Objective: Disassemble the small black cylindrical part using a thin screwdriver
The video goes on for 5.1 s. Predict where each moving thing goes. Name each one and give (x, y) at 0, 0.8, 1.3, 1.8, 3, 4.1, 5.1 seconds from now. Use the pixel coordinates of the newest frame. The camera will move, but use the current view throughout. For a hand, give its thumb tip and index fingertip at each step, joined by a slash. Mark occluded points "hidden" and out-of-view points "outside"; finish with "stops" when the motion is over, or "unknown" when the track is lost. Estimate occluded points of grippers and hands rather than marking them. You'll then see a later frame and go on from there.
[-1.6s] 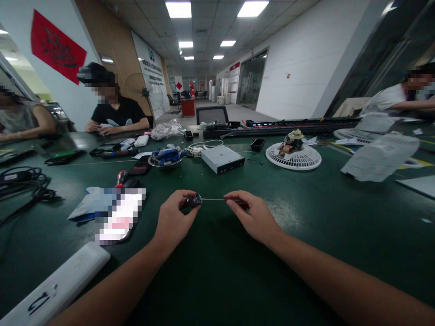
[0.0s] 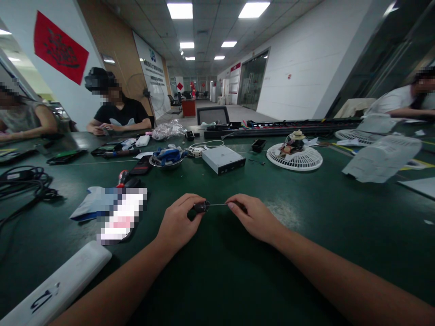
thin screwdriver: (228, 204) (226, 203) (240, 190) (231, 203) (234, 206) (227, 206) (231, 203)
black cylindrical part: (200, 207) (195, 199) (211, 215) (219, 228) (215, 228) (197, 204) (196, 202)
small round end cap: (207, 206) (211, 210) hidden hidden hidden (202, 203) (228, 220)
left hand: (201, 211)/(207, 202) (198, 204)/(199, 189) (209, 220)/(219, 209) (214, 234)/(230, 221) (217, 233)/(221, 221) (199, 209)/(199, 200) (197, 207)/(199, 197)
right hand: (229, 204)/(225, 206) (229, 207)/(221, 203) (231, 202)/(236, 203) (229, 215)/(237, 216) (225, 225)/(236, 220) (229, 208)/(221, 205) (229, 206)/(235, 215)

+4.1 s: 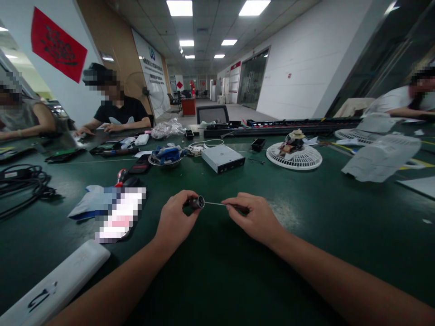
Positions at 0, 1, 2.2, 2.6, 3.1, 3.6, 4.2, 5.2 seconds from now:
thin screwdriver: (226, 205) (230, 202) (231, 206) (232, 214) (234, 197) (228, 208) (225, 200) (227, 205)
black cylindrical part: (196, 203) (195, 201) (214, 223) (214, 224) (215, 224) (216, 228) (192, 199) (199, 206)
small round end cap: (201, 202) (227, 219) hidden hidden hidden hidden (196, 197) (204, 205)
left hand: (198, 207)/(199, 199) (196, 206)/(198, 196) (214, 229)/(222, 217) (218, 234)/(223, 217) (216, 228)/(221, 217) (217, 232)/(225, 222) (196, 203)/(193, 193) (199, 210)/(203, 202)
right hand: (229, 206)/(220, 204) (228, 205)/(234, 213) (223, 220)/(230, 219) (223, 221)/(230, 219) (217, 221)/(230, 215) (225, 222)/(232, 222) (227, 204)/(223, 201) (229, 207)/(223, 205)

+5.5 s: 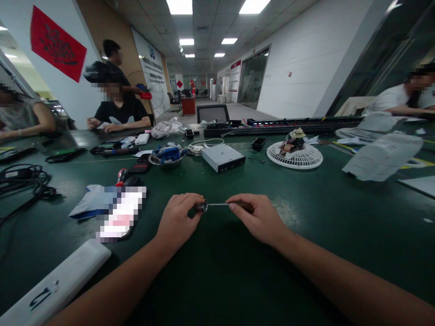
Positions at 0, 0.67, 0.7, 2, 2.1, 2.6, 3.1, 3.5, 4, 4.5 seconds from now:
thin screwdriver: (228, 205) (227, 201) (228, 199) (230, 199) (229, 201) (236, 212) (227, 209) (226, 212) (227, 196) (227, 200)
black cylindrical part: (200, 206) (196, 200) (195, 199) (213, 217) (210, 217) (215, 217) (215, 221) (216, 223) (203, 205) (198, 201)
small round end cap: (205, 206) (212, 205) (212, 205) (223, 212) (223, 214) hidden hidden hidden (208, 203) (203, 199)
left hand: (199, 210)/(205, 203) (198, 206)/(198, 191) (198, 205)/(197, 187) (211, 219)/(220, 211) (208, 218)/(218, 208) (215, 222)/(222, 206) (217, 229)/(223, 212) (217, 231)/(223, 215) (208, 212)/(204, 200) (202, 207)/(199, 196)
right hand: (230, 205)/(224, 205) (229, 202)/(232, 211) (229, 200)/(233, 212) (225, 216)/(223, 210) (223, 219)/(223, 213) (224, 216)/(226, 215) (223, 220)/(232, 220) (223, 223)/(235, 224) (231, 200)/(226, 209) (231, 204)/(222, 199)

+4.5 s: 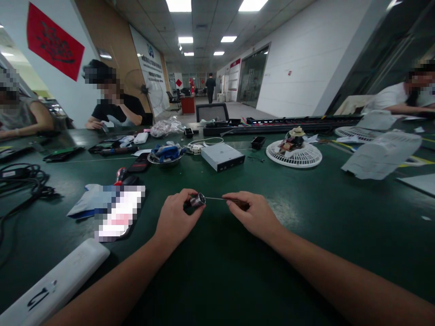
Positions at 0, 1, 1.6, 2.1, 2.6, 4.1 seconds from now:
left hand: (201, 207)/(198, 196) (200, 208)/(201, 198) (201, 210)/(203, 199) (201, 209)/(202, 197) (202, 210)/(203, 197) (203, 210)/(206, 198)
right hand: (230, 203)/(221, 199) (231, 203)/(223, 202) (230, 205)/(224, 207) stops

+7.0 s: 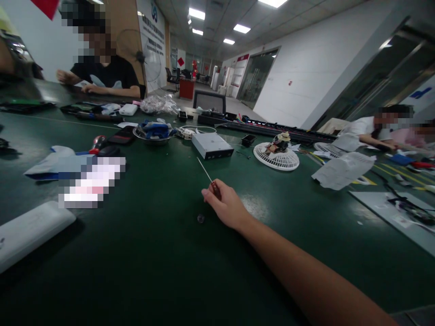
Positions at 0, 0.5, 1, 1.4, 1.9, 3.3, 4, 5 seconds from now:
thin screwdriver: (211, 182) (207, 193) (227, 173) (246, 168) (231, 167) (217, 175) (218, 179) (217, 179)
black cylindrical part: hidden hidden (201, 203) (205, 134) (185, 183) (178, 180) (185, 186) (186, 189)
small round end cap: (200, 218) hidden hidden hidden (213, 176) (186, 178) (194, 185) (195, 188)
right hand: (202, 191)/(208, 197) (201, 221)/(208, 209) (206, 189)/(219, 187) (224, 173)/(234, 175) (214, 178)/(222, 179) (218, 177)/(214, 176) (223, 174)/(219, 178) (222, 175)/(220, 177)

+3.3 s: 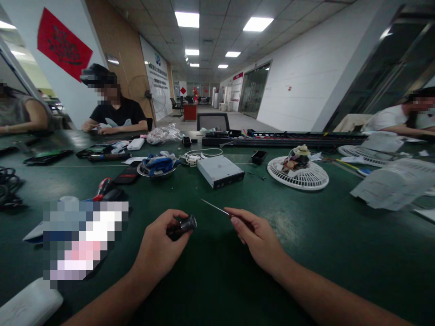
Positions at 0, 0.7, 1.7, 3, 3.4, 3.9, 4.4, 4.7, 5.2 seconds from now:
thin screwdriver: (230, 215) (232, 223) (230, 222) (226, 220) (222, 232) (228, 227) (227, 226) (224, 232) (226, 232)
black cylindrical part: (184, 226) (192, 236) (193, 238) (211, 257) (209, 254) (212, 253) (212, 260) (215, 266) (214, 265)
small round end cap: (193, 222) (203, 232) (205, 234) hidden hidden hidden hidden hidden hidden
left hand: (190, 230)/(188, 218) (196, 241)/(198, 228) (198, 243)/(200, 230) (209, 271)/(224, 249) (208, 266)/(223, 247) (211, 264)/(217, 242) (212, 269)/(223, 258) (211, 273)/(224, 263) (213, 279)/(225, 262)
right hand: (231, 219)/(226, 215) (236, 217)/(233, 220) (236, 217)/(234, 219) (222, 241)/(213, 226) (220, 251)/(209, 239) (222, 249)/(218, 240) (219, 255)/(220, 240) (219, 257)/(217, 249) (220, 260)/(218, 246)

